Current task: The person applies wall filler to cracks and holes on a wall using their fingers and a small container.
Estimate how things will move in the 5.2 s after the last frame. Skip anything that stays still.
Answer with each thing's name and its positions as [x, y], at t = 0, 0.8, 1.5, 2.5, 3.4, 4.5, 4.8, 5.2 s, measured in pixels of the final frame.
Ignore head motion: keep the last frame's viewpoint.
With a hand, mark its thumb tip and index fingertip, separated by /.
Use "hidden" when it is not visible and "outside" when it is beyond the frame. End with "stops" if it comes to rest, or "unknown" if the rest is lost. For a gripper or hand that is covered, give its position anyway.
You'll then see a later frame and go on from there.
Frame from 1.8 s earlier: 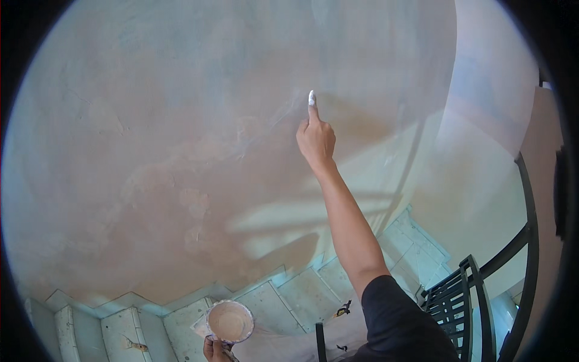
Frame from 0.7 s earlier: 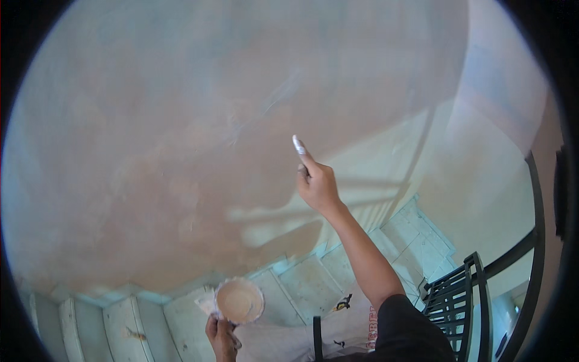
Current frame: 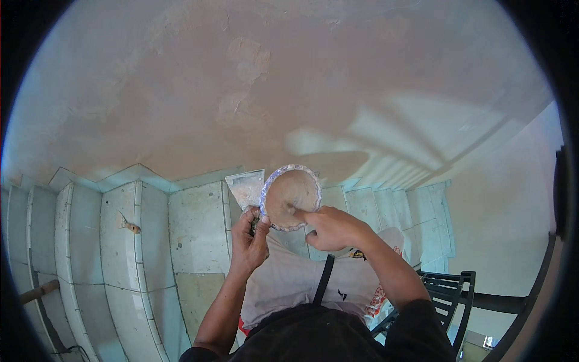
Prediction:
small round container of wall filler: [290, 196] [289, 204] [268, 207] [267, 211] [279, 218] stops
wide metal putty knife: [247, 190] [248, 196] [233, 199] [232, 203] [242, 204] stops
left hand: [266, 215]/[266, 219] [262, 216]/[264, 220] [241, 218]/[244, 222] [242, 223]/[243, 228] [252, 226]/[254, 230] [247, 227]/[251, 230] stops
right hand: [316, 233]/[297, 206] [312, 226]/[292, 204] [392, 102]/[411, 89] [380, 108]/[391, 86] [380, 106]/[407, 93] [397, 100]/[419, 86] [393, 101]/[415, 84] [389, 102]/[407, 83]

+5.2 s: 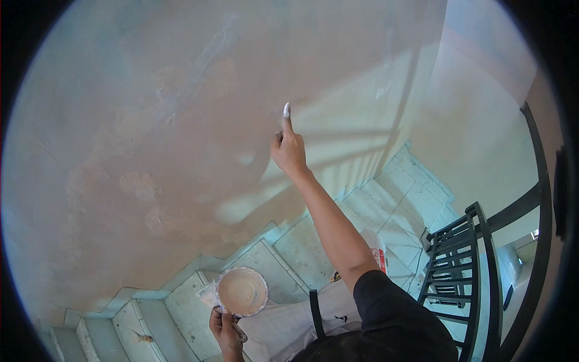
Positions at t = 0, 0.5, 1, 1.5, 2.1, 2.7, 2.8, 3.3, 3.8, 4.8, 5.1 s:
right hand: [280, 137]/[284, 107] [247, 158]/[235, 126] [279, 306]/[251, 286] [271, 312]/[245, 303] [268, 158]/[270, 130] [259, 140]/[267, 107] [264, 138]/[273, 107] [266, 134]/[275, 104] [268, 132]/[278, 101] [259, 139]/[247, 110] [272, 139]/[274, 105]

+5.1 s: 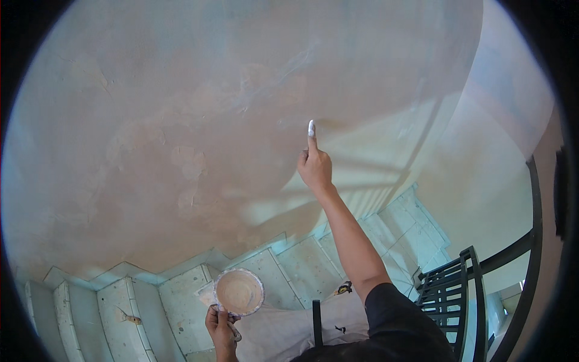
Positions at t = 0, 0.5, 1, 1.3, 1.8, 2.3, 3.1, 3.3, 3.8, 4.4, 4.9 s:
right hand: [304, 154]/[314, 124] [288, 159]/[299, 127] [284, 159]/[288, 126] [287, 154]/[289, 123] [307, 137]/[302, 105] [284, 160]/[280, 129] [305, 134]/[306, 104] [299, 135]/[298, 105] [308, 137]/[308, 101] [311, 148]/[301, 119] [318, 136]/[321, 103]

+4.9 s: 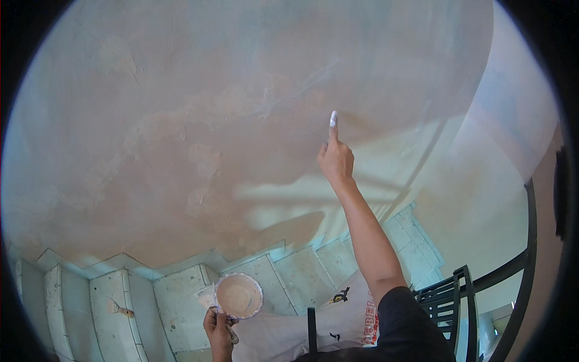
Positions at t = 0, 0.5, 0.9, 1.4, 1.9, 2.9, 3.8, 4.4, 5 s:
small round container of wall filler: [239, 296] [237, 296] [240, 295] [244, 295] [240, 297] [230, 298] [226, 305] stops
wide metal putty knife: [206, 297] [206, 298] [209, 296] [212, 298] [210, 301] [202, 305] [200, 313] stops
left hand: [221, 309]/[224, 312] [220, 311]/[223, 314] [224, 310]/[227, 313] [227, 309]/[230, 313] [228, 310]/[233, 313] [220, 312]/[225, 314] [217, 320]/[223, 323] stops
right hand: [328, 148]/[334, 117] [314, 152]/[304, 124] [308, 165]/[282, 153] [286, 158]/[259, 140] [286, 247]/[265, 232] [259, 265]/[244, 249] [251, 212]/[237, 190] [263, 223]/[238, 214] [265, 209]/[242, 193]

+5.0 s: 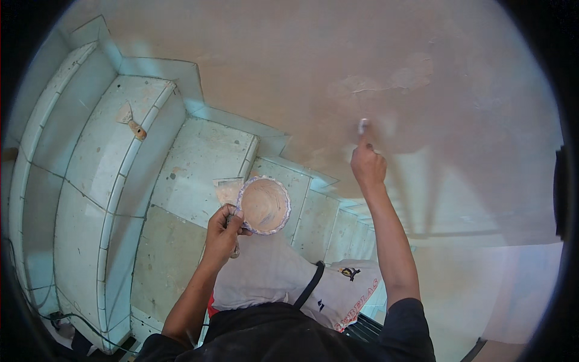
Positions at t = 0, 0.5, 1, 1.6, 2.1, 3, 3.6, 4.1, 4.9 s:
small round container of wall filler: [264, 205] [267, 207] [267, 207] [266, 208] [266, 208] [274, 211] [270, 212] [261, 209] [253, 215]
wide metal putty knife: [227, 193] [230, 193] [229, 194] [230, 194] [229, 196] [237, 198] [233, 201] [224, 200] [213, 214]
left hand: [241, 213]/[243, 219] [243, 214]/[246, 219] [243, 216]/[246, 221] [244, 215]/[246, 221] [243, 216]/[247, 221] [251, 220]/[254, 224] [247, 220]/[251, 224] [238, 220]/[242, 224] [229, 232]/[233, 235]
right hand: [364, 152]/[363, 121] [349, 159]/[336, 135] [361, 153]/[351, 124] [368, 156]/[359, 128] [352, 183]/[335, 159] [338, 163]/[319, 144] [346, 160]/[333, 139] [336, 174]/[324, 158] [327, 200]/[318, 185]

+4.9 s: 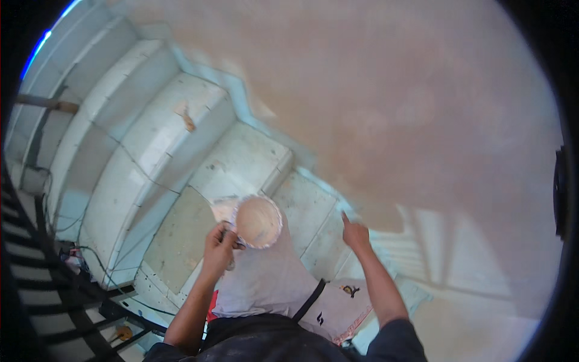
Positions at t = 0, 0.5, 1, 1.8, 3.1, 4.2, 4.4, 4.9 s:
small round container of wall filler: [258, 222] [294, 222] [265, 214] [330, 233] [263, 198] [260, 209] [262, 209] [269, 207]
wide metal putty knife: [224, 210] [240, 200] [201, 216] [251, 223] [223, 208] [220, 216] [223, 215] [229, 213]
left hand: [232, 228]/[236, 233] [260, 232]/[267, 241] [234, 243]/[248, 251] [296, 271]/[297, 273] [246, 219]/[254, 223] [243, 227]/[249, 229] [245, 227]/[252, 228] [251, 224]/[258, 228]
right hand: [348, 229]/[344, 212] [356, 287]/[354, 244] [354, 271]/[334, 228] [344, 328]/[329, 274] unknown

